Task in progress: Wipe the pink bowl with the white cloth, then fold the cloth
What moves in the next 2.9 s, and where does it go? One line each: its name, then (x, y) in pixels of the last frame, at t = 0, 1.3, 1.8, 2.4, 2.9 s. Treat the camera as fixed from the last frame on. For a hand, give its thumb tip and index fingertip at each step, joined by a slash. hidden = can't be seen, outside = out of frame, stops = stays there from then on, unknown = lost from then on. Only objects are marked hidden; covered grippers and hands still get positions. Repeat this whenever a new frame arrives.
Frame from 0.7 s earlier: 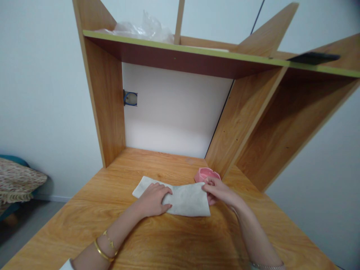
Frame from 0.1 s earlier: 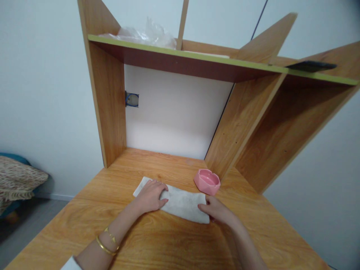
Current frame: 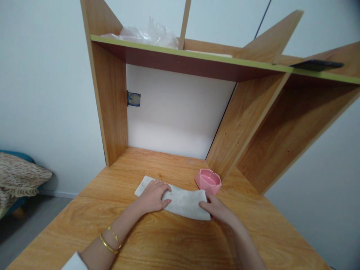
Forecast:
white cloth: (175, 200) (166, 198) (169, 198) (194, 203) (216, 206)
left hand: (169, 202)/(170, 194) (151, 175)/(152, 176) (157, 184)/(159, 180) (160, 186)/(163, 181) (163, 190)/(168, 181)
right hand: (200, 206)/(195, 201) (159, 186)/(162, 169) (178, 198)/(185, 183) unknown

